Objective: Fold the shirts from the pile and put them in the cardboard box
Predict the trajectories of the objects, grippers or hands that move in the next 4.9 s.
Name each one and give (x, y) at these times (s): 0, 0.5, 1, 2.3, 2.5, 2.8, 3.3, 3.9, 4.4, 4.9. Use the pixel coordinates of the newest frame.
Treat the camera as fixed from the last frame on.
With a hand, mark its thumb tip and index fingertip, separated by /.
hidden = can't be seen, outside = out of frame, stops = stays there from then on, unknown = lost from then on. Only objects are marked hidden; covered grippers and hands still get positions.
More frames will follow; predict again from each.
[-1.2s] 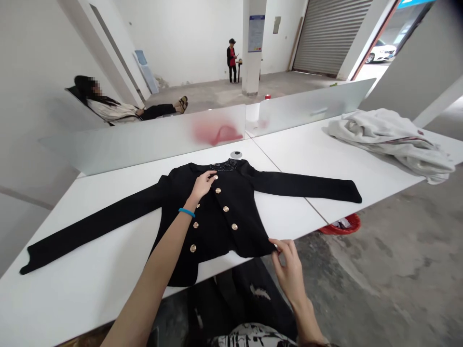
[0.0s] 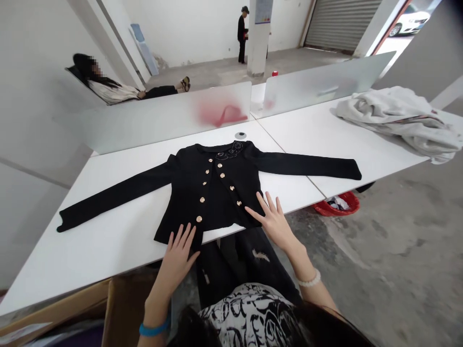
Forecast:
left hand: (199, 246)/(200, 226) (190, 229)/(191, 217) (218, 237)/(220, 227) (237, 228)/(231, 235) (230, 226)/(227, 236) (205, 227)/(206, 225) (200, 241)/(196, 226) (226, 217)/(227, 204) (231, 220)/(232, 205) (186, 208)/(201, 200)
right hand: (267, 218)/(246, 208) (252, 216)/(252, 218) (240, 197)/(236, 196) (217, 157)/(220, 157) (216, 149)/(218, 150) (211, 159)/(213, 155) (227, 159)/(225, 155) (335, 176)/(338, 173) (360, 177)/(351, 183) (250, 171)/(247, 164)

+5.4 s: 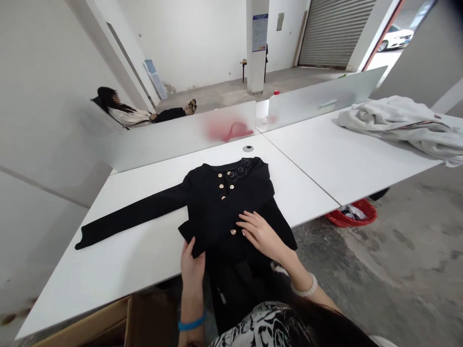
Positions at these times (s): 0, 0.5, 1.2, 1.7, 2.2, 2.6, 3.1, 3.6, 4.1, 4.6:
black cardigan with gold buttons: (231, 210) (231, 212) (233, 211) (233, 211) (231, 211) (230, 212) (231, 209) (232, 211) (233, 214) (244, 240)
left hand: (196, 237)/(193, 229) (162, 245)/(157, 238) (128, 198)/(130, 194) (197, 191)/(198, 187) (201, 191)/(199, 187) (199, 193)/(197, 187) (191, 214)/(185, 206) (187, 277)/(189, 276) (196, 265)/(196, 270) (197, 302)/(204, 294)
right hand: (244, 232)/(232, 229) (256, 219)/(250, 208) (250, 226)/(246, 212) (250, 225)/(248, 216) (265, 196)/(262, 191) (262, 188)/(262, 184) (291, 250)/(284, 251) (281, 241)/(282, 230) (278, 243)/(276, 243) (315, 241)/(310, 243)

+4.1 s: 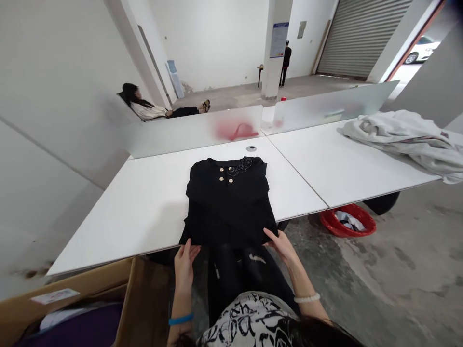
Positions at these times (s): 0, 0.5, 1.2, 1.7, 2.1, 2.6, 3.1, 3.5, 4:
black cardigan with gold buttons: (228, 200) (233, 221) (226, 192) (226, 191) (226, 191) (234, 194) (214, 190) (212, 191) (211, 204)
left hand: (191, 239)/(191, 243) (187, 262)/(194, 258) (226, 201)/(223, 192) (229, 204)/(222, 192) (227, 203)/(223, 193) (236, 196)/(238, 190) (203, 198)/(207, 194) (195, 204)/(192, 199) (199, 225)/(194, 220)
right hand: (263, 229)/(262, 230) (294, 229)/(290, 232) (232, 189)/(231, 183) (270, 204)/(268, 208) (255, 189)/(255, 188) (262, 195)/(265, 192) (194, 208)/(199, 190) (194, 209)/(192, 207) (228, 203)/(231, 195)

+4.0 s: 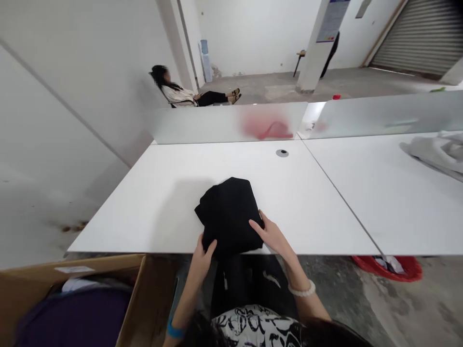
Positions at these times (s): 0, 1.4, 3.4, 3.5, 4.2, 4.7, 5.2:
black cardigan with gold buttons: (230, 215) outside hidden (91, 342) (52, 344) outside (232, 182)
stack of assorted clothes: (76, 313) (76, 313) hidden (54, 324) outside hidden (169, 168)
left hand: (215, 239)/(209, 229) outside unknown
right hand: (252, 222)/(255, 210) outside/(30, 342) outside outside outside (101, 338)/(101, 343) (237, 245)/(235, 231)

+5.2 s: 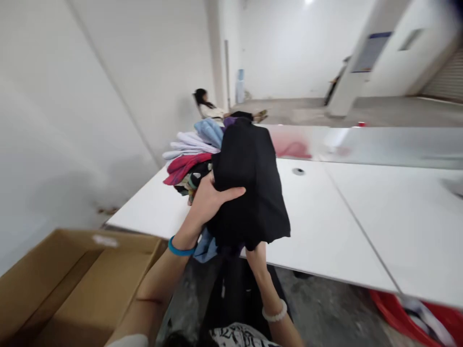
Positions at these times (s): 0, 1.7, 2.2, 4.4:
black cardigan with gold buttons: (250, 183) outside stops
stack of assorted clothes: (203, 164) (437, 214) stops
red plaid shirt: (184, 168) (383, 175) (395, 164) hidden
black and green floral garment: (192, 183) (348, 180) (348, 180) (343, 190)
left hand: (248, 190)/(238, 173) (291, 215)/(290, 219) (291, 214)/(290, 217) unknown
right hand: (245, 239)/(245, 228) (392, 192)/(400, 190) (455, 124)/(453, 135) (342, 213)/(343, 209)

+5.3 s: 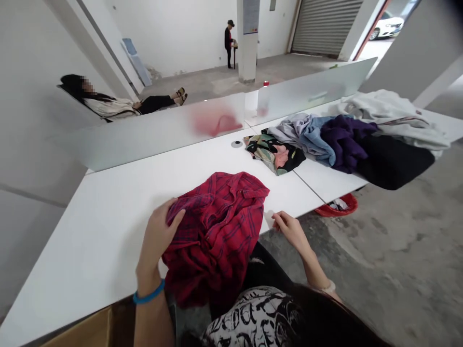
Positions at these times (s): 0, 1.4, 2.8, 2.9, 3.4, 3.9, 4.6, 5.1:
red plaid shirt: (216, 231) hidden (176, 224) (177, 223) (184, 217) (179, 220) (193, 224) (195, 223)
left hand: (186, 214)/(184, 204) (143, 232)/(154, 226) (193, 258)/(192, 264) (195, 270)/(189, 280) (102, 263)/(121, 253) (133, 282)/(135, 273) (163, 253)/(160, 243) (184, 248)/(179, 235)

